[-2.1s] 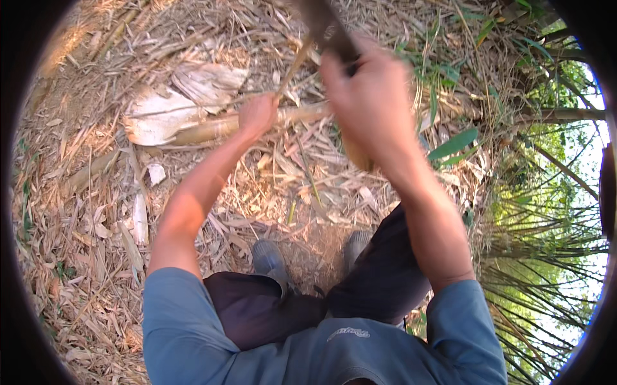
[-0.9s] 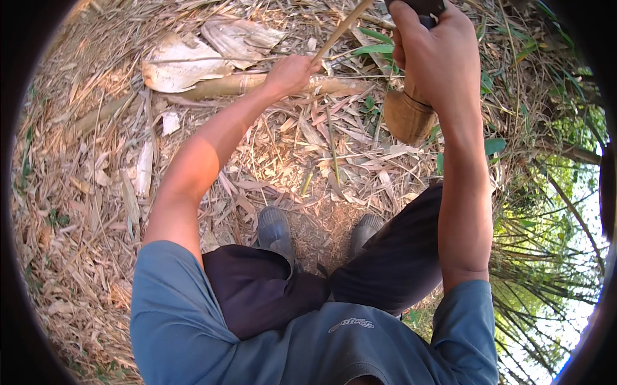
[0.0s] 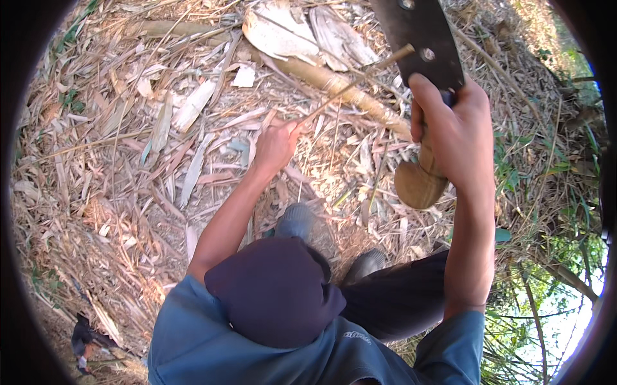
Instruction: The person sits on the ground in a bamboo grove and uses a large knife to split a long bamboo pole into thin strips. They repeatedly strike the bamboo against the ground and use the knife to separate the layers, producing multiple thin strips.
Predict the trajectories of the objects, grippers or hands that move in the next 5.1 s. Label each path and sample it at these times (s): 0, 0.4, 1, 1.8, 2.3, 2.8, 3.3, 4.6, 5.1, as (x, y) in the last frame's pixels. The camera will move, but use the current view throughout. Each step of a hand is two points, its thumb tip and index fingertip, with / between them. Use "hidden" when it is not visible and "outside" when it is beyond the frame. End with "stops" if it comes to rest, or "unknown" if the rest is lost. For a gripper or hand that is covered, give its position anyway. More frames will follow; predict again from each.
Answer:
large knife with wooden handle: (434, 67) (447, 71) (409, 95) (387, 90) (388, 97) (386, 97) (361, 106) (306, 121) (314, 126)
thin split bamboo strip: (333, 98) (341, 92) (353, 106) (371, 79) (377, 99) (368, 109) (359, 110) (343, 117) (347, 122)
left hand: (298, 126)/(298, 119) (309, 125)/(309, 118) (314, 83)/(317, 52) (369, 65)/(356, 47) (387, 68)/(367, 67) (377, 66)/(363, 62) (363, 62)/(345, 60) (353, 24)/(328, 63) (368, 35)/(344, 69)
right hand: (418, 75)/(421, 97) (406, 88)/(408, 105) (376, 124)/(371, 112) (361, 118)/(351, 105) (359, 121)/(354, 110) (357, 121)/(352, 105) (345, 132)/(338, 119) (308, 146)/(299, 131) (307, 147)/(304, 136)

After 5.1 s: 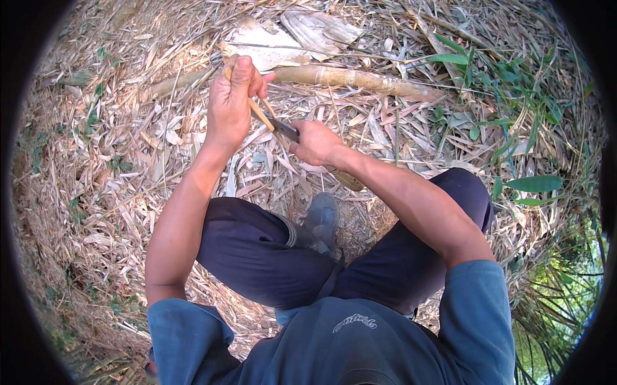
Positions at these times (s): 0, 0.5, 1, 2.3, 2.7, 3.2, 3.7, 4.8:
large knife with wooden handle: (283, 129) (288, 134) (281, 140) (298, 151) (315, 119) (423, 88) (425, 119) (425, 119)
thin split bamboo strip: (270, 126) (281, 132) (274, 141) (280, 143) (227, 91) (248, 109) (274, 92) (355, 174)
left hand: (242, 57)/(253, 87) (261, 60)/(278, 60) (246, 74)/(255, 44) (240, 90)/(251, 78) (215, 74)/(215, 71) (192, 64)/(194, 57) outside (345, 100)/(359, 116)
right hand: (295, 146)/(294, 136) (302, 149)/(293, 135) (301, 156)/(297, 147) (322, 164)/(320, 159) (355, 137)/(354, 129) (426, 102)/(435, 97) (368, 102)/(374, 91) (345, 140)/(352, 147)

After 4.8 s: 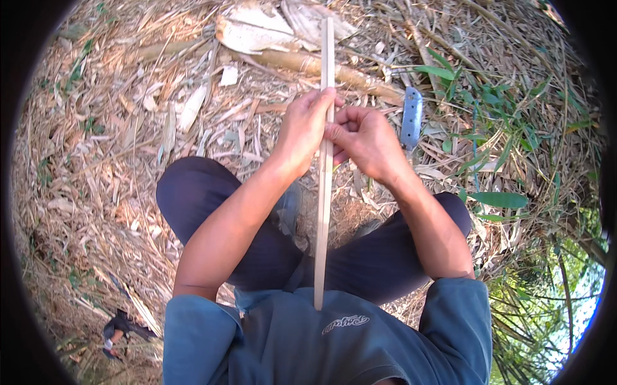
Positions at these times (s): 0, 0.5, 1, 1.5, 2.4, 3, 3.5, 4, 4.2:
thin split bamboo strip: (327, 159) (331, 171) (327, 182) (325, 182) (324, 182) (331, 185) (334, 185) (338, 185) (341, 184)
left hand: (329, 87)/(340, 105) (318, 100)/(332, 117) (324, 107)/(329, 130) (318, 111)/(323, 134) (315, 115)/(317, 136) (313, 118)/(315, 139) stops
right hand: (323, 124)/(329, 133) (326, 133)/(339, 142) (325, 136)/(336, 144) (323, 136)/(334, 144) (322, 135)/(333, 142) (323, 135)/(334, 141) (326, 135)/(337, 142) (331, 136)/(341, 141) (331, 138)/(342, 142)

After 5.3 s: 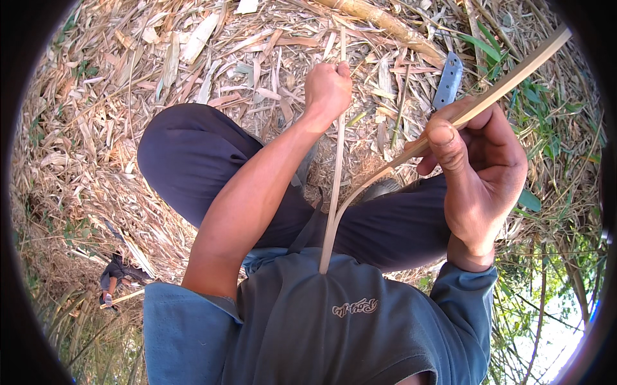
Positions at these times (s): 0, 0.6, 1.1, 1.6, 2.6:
thin split bamboo strip: (395, 162) (403, 174) (410, 187) (421, 200) (431, 216)
right hand: (435, 127)/(436, 117) (455, 151)/(455, 133) (475, 177)/(473, 158) (502, 203)/(503, 181) (549, 266)/(551, 222)

